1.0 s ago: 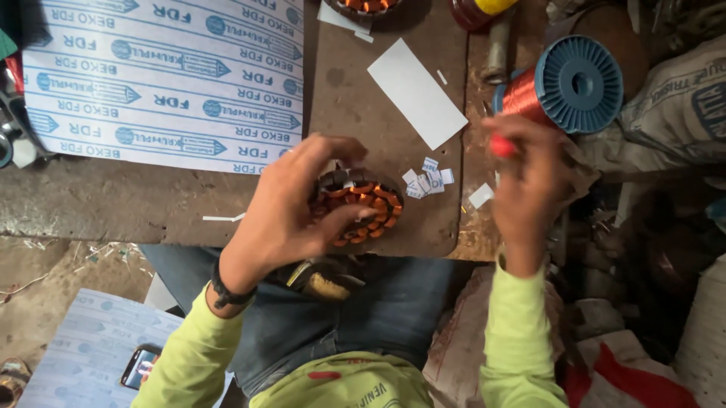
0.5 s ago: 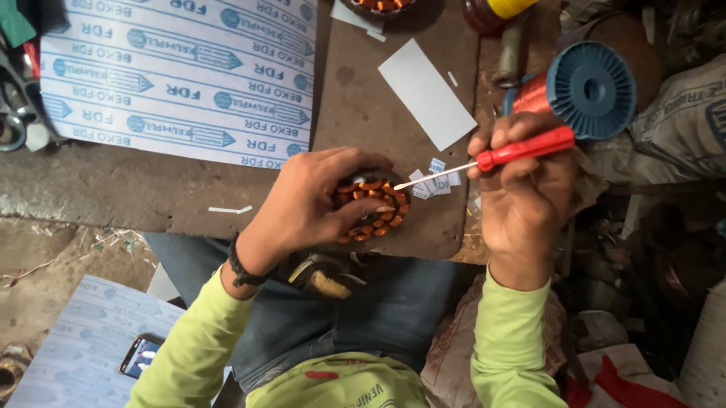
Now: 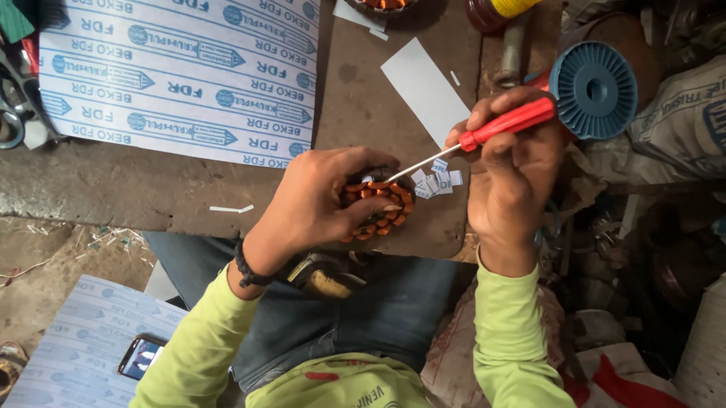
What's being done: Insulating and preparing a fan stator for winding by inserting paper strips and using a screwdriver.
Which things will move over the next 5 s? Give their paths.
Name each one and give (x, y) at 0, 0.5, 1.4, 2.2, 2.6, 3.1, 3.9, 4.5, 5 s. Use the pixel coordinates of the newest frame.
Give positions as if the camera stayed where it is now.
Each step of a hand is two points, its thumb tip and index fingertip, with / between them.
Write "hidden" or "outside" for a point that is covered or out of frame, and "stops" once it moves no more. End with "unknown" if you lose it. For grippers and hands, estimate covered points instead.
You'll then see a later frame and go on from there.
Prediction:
red-handled screwdriver: (482, 134) (458, 129) (501, 190) (513, 150) (503, 144) (492, 186) (483, 159) (488, 140) (488, 140)
copper-wound fan stator: (371, 205) (372, 204) (378, 207) (394, 200) (392, 199) (387, 207) (384, 205) (392, 203) (385, 204)
left hand: (386, 205)/(393, 164) (389, 205)/(394, 164) (392, 215)/(400, 170) (408, 205)/(410, 159) (407, 206)/(411, 160) (400, 213)/(412, 167) (388, 207)/(398, 163) (395, 180)/(406, 158) (383, 136)/(400, 162)
right hand: (498, 143)/(500, 114) (484, 120)/(461, 108) (565, 216)/(513, 205) (606, 149)/(542, 163) (591, 140)/(526, 157) (547, 247)/(472, 227) (461, 172)/(452, 152) (433, 196)/(439, 176) (446, 188)/(434, 175)

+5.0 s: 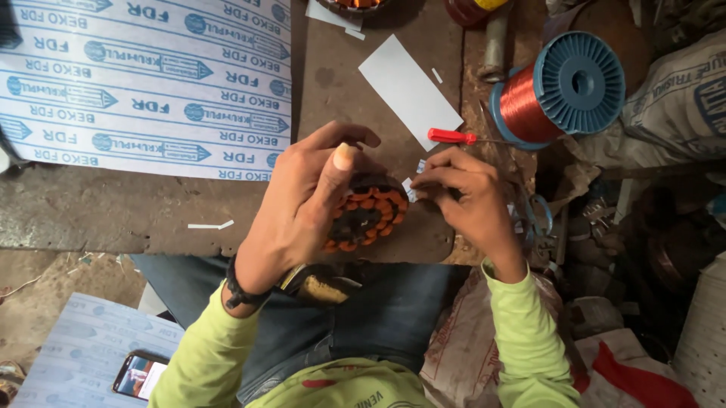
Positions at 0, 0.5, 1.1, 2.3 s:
small insulation paper piece: (411, 189) (405, 190) (403, 187) (400, 207)
left hand: (351, 146)/(376, 168) (388, 195)/(378, 177) (382, 190)/(379, 178) (396, 211)/(394, 197)
right hand: (429, 189)/(415, 178) (413, 189)/(411, 174) (409, 185)/(408, 175) (402, 204)/(412, 202)

